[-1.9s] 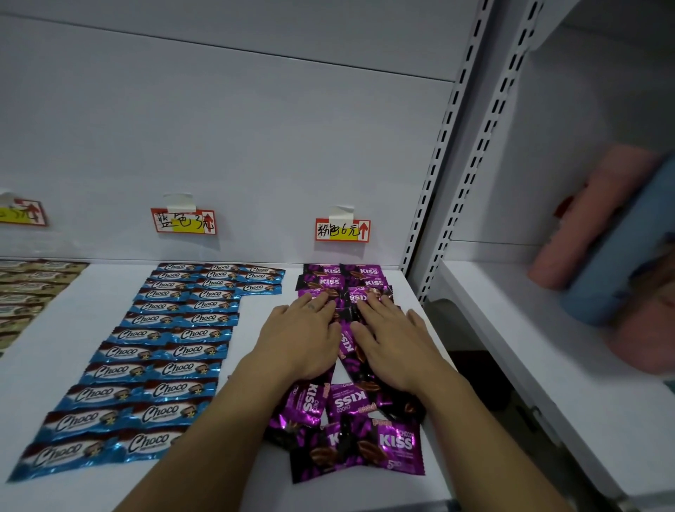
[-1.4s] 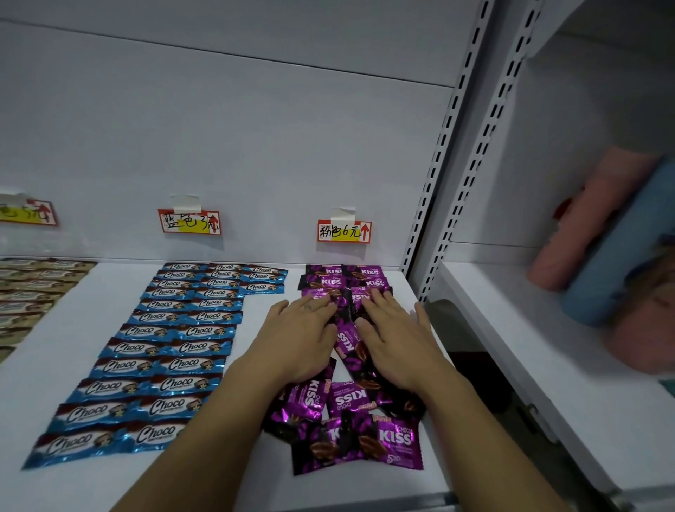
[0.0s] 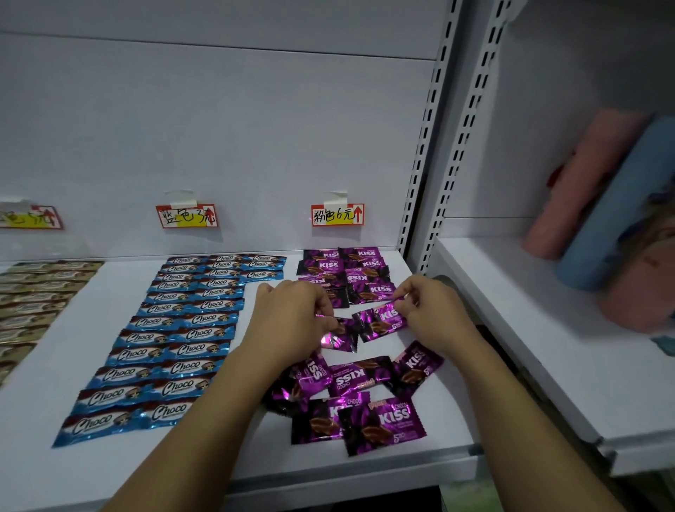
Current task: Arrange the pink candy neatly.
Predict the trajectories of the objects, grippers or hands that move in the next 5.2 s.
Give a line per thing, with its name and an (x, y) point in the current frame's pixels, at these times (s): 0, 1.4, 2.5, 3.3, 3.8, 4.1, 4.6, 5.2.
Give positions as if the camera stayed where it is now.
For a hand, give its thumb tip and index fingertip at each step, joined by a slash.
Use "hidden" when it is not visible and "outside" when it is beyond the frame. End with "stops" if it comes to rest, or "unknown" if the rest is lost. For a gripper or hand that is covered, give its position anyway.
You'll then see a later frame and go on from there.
pink KISS candy packet: (337, 334) (326, 311) stops
pink KISS candy packet: (380, 321) (380, 304) stops
pink KISS candy packet: (310, 376) (315, 373) (330, 319) (340, 326) (332, 325) stops
pink KISS candy packet: (359, 375) (358, 377) (376, 319) (376, 324) (384, 320) stops
pink KISS candy packet: hidden hidden (308, 385) (308, 385) (309, 377) (317, 391) (322, 383) (334, 337)
pink KISS candy packet: (415, 367) (415, 367) (415, 367) (415, 367) (411, 364) (398, 374) (397, 361) (389, 331)
left hand: (343, 312)/(332, 313) (296, 372)/(335, 333) (328, 321)/(339, 297) (348, 323)/(354, 309) (310, 358)/(351, 340) (316, 384)/(350, 354) (325, 388)/(342, 357) (353, 346)/(348, 317)
right hand: (401, 300)/(393, 299) (349, 385)/(344, 351) (375, 327)/(374, 305) (382, 338)/(365, 315) (416, 360)/(389, 335) (399, 382)/(376, 349) (391, 382)/(385, 345) (386, 347)/(379, 319)

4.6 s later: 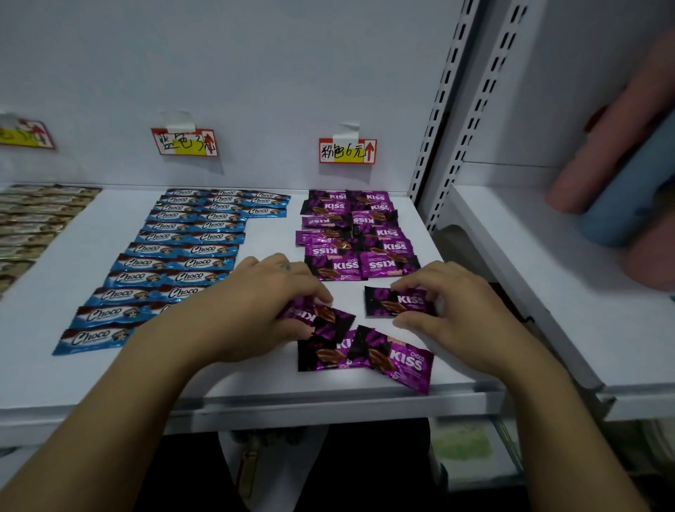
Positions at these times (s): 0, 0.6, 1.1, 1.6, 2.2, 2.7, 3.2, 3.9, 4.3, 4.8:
pink KISS candy packet: (320, 316) (335, 273) (345, 282) (336, 283) stops
pink KISS candy packet: (398, 302) (393, 272) (385, 281) (393, 281) stops
pink KISS candy packet: hidden hidden hidden (287, 295) (280, 316) (292, 310) (329, 309) (345, 305) (348, 305) (335, 307)
pink KISS candy packet: (328, 352) (328, 352) (328, 352) (326, 350) (342, 333) (354, 315) (385, 315) (399, 302) stops
pink KISS candy packet: (395, 359) (395, 359) (395, 359) (380, 355) (386, 332) (403, 315) (433, 312) (464, 320) (466, 329) (449, 310)
pink KISS candy packet: hidden hidden (212, 323) (212, 323) (212, 323) (212, 323) (212, 323) (212, 323) (212, 323) (244, 314)
left hand: (322, 322)/(341, 293) (354, 283)/(350, 255) (347, 297)/(344, 292) (281, 323)/(274, 301) (314, 326)/(259, 309) (297, 328)/(278, 308) (323, 281)/(332, 275) (336, 310)/(336, 306) (342, 324)/(340, 308) (263, 325)/(250, 283)
right hand: (390, 321)/(387, 286) (388, 287)/(383, 259) (393, 296)/(374, 272) (339, 369)/(340, 323) (349, 346)/(341, 303) (357, 330)/(357, 294) (401, 316)/(391, 294) (417, 313)/(426, 287) (444, 329)/(452, 300) (433, 313)/(441, 270)

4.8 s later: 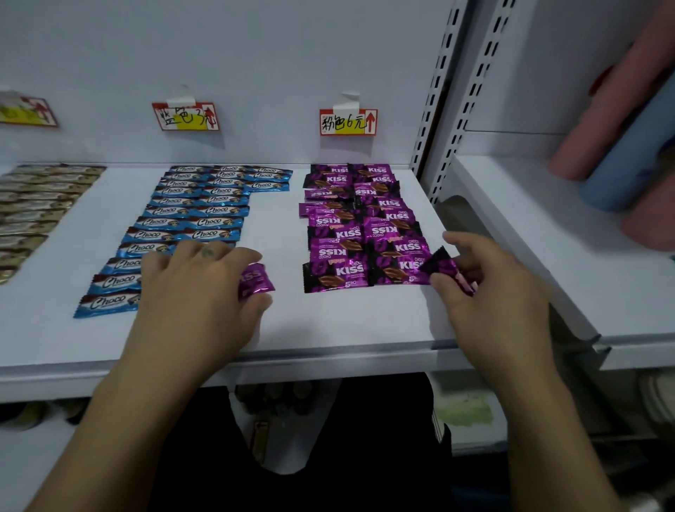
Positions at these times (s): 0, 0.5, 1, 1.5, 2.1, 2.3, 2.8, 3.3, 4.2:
pink KISS candy packet: (447, 270) (378, 271) (405, 286) (402, 292) stops
pink KISS candy packet: (249, 281) (247, 278) (344, 300) (343, 294) (344, 295) (338, 297) stops
left hand: (267, 291)/(254, 251) (263, 271)/(263, 231) (353, 277)/(353, 278) (343, 319)/(342, 309) (344, 321)/(346, 307) (335, 267)/(331, 239) (333, 207)/(323, 225) (336, 186)/(332, 181) (344, 191)/(331, 165)
right hand: (432, 274)/(440, 232) (367, 268)/(367, 244) (403, 277)/(392, 271) (404, 317)/(401, 291) (387, 325)/(390, 290) (404, 287)/(400, 244) (354, 213)/(368, 190) (361, 200)/(373, 176) (355, 188)/(369, 166)

